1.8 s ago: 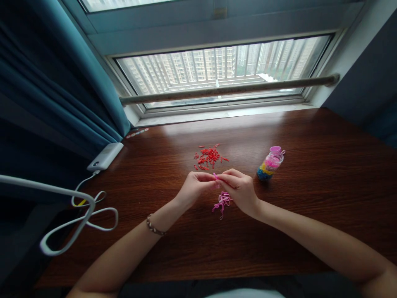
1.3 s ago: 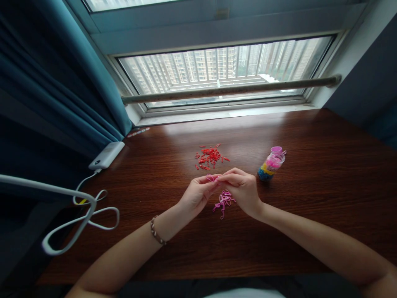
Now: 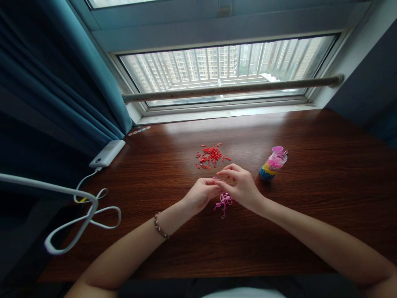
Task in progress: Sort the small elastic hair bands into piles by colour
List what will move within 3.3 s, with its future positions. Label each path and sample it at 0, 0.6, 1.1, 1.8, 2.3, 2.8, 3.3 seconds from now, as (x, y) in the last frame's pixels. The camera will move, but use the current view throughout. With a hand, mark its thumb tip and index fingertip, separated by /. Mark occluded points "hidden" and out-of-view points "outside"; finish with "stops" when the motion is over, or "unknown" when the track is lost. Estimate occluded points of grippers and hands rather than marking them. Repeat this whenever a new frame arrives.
small bunch of pink hair bands: (215, 179) (221, 178) (224, 177) (286, 156) (285, 156) (281, 159) (275, 162)
left hand: (225, 187)/(226, 185) (221, 181)/(223, 176) (226, 179)/(226, 176) (288, 153)/(293, 161) (288, 154)/(285, 158) (284, 155)/(284, 153) (278, 165)/(280, 155)
right hand: (219, 181)/(216, 178) (223, 176)/(221, 175) (237, 181)/(226, 176) unknown

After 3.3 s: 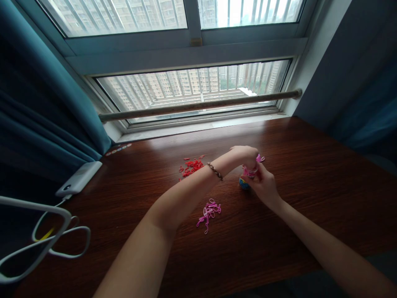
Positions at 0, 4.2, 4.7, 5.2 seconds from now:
left hand: (251, 173)/(254, 163) (201, 197)/(202, 203) (201, 197)/(202, 203) (204, 210)/(203, 212)

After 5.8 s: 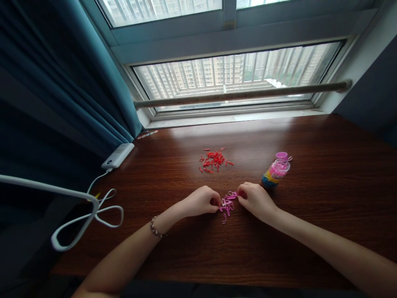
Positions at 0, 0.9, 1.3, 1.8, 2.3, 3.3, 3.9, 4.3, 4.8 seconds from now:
larger bunch of pink hair bands: (228, 203) (227, 199) (232, 188) (233, 183) (254, 164) (280, 161) (280, 163) (280, 166) hidden
left hand: (217, 209)/(221, 211) (225, 198)/(224, 200) (222, 188)/(222, 187) (230, 198)/(233, 185) (231, 199)/(232, 200) (229, 195)/(230, 196) (225, 192)/(226, 191) (230, 197)/(227, 199) (220, 210)/(221, 206)
right hand: (240, 195)/(239, 198) (230, 199)/(228, 203) (233, 189)/(231, 190) (234, 186)/(231, 182) (256, 166)/(252, 164) (283, 166)/(279, 165) unknown

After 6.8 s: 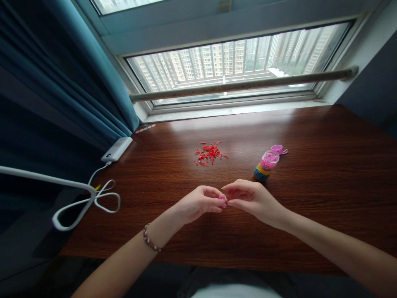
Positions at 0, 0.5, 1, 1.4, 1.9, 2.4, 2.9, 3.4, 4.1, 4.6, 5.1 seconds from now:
clear jar of coloured hair bands with pink lid: (265, 166) (265, 166) (265, 166) (266, 166) (267, 163) (266, 166) (270, 163) (276, 160) stops
few loose pink hair bands: (223, 198) (234, 198) (256, 165) (273, 155) (270, 158) (268, 159) hidden hidden hidden hidden hidden
pile of red hair bands: (210, 153) (210, 153) (210, 153) (210, 153) (210, 153) (210, 153) (210, 153) (210, 153) (207, 154) (206, 159) (202, 170)
left hand: (225, 205)/(225, 202) (235, 201)/(235, 197) (254, 166)/(255, 166) (279, 154)/(278, 159) (272, 177)/(268, 167) (271, 170)/(272, 163) (247, 162)/(252, 162) (199, 167)/(201, 168) (204, 148)/(205, 145) (197, 143)/(206, 144) (196, 154)/(207, 162)
right hand: (230, 202)/(223, 193) (239, 199)/(236, 202) (269, 174)/(268, 163) (271, 164)/(273, 152) (269, 165)/(270, 155) (272, 164)/(274, 154) (274, 163)/(278, 152) (275, 160)/(287, 145) (211, 153)/(212, 143) (213, 146)/(210, 145) (208, 167)/(206, 169)

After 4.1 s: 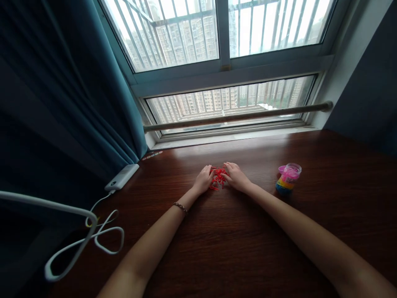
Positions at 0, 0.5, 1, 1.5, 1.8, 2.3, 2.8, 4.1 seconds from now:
pile of red hair bands: (218, 176) (218, 182) (216, 193) (226, 207) (227, 204) (229, 207) (226, 210) (225, 206)
left hand: (216, 171)/(215, 168) (210, 165)/(216, 167) (210, 176)/(220, 184) (213, 195)/(213, 195) (215, 196)/(219, 192) (218, 203)/(225, 197) (215, 199)/(219, 198) (212, 196)/(217, 197)
right hand: (222, 175)/(223, 166) (224, 169)/(220, 168) (223, 189)/(219, 192) (238, 198)/(237, 203) (240, 193)/(235, 193) (239, 193)/(233, 193) (235, 201)/(228, 200) (231, 228)/(224, 225)

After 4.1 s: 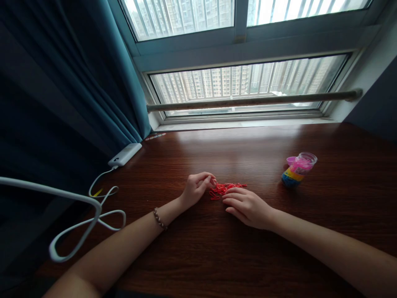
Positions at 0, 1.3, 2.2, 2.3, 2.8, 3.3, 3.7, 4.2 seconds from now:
clear jar of coloured hair bands with pink lid: (298, 170) (298, 170) (298, 170) (298, 170) (299, 171) (291, 176) stops
left hand: (211, 178)/(216, 181) (216, 183)/(220, 184) (216, 182)/(218, 183) (217, 183)/(218, 184) (217, 184)/(218, 183) (218, 186)/(220, 186) (223, 193)/(222, 187) (227, 200)/(227, 193)
right hand: (229, 212)/(222, 208) (241, 181)/(236, 187) (325, 162)/(323, 172) (352, 158)/(344, 164) (295, 172)/(309, 151) (287, 179)/(301, 156) (292, 180)/(315, 156) (235, 197)/(234, 191)

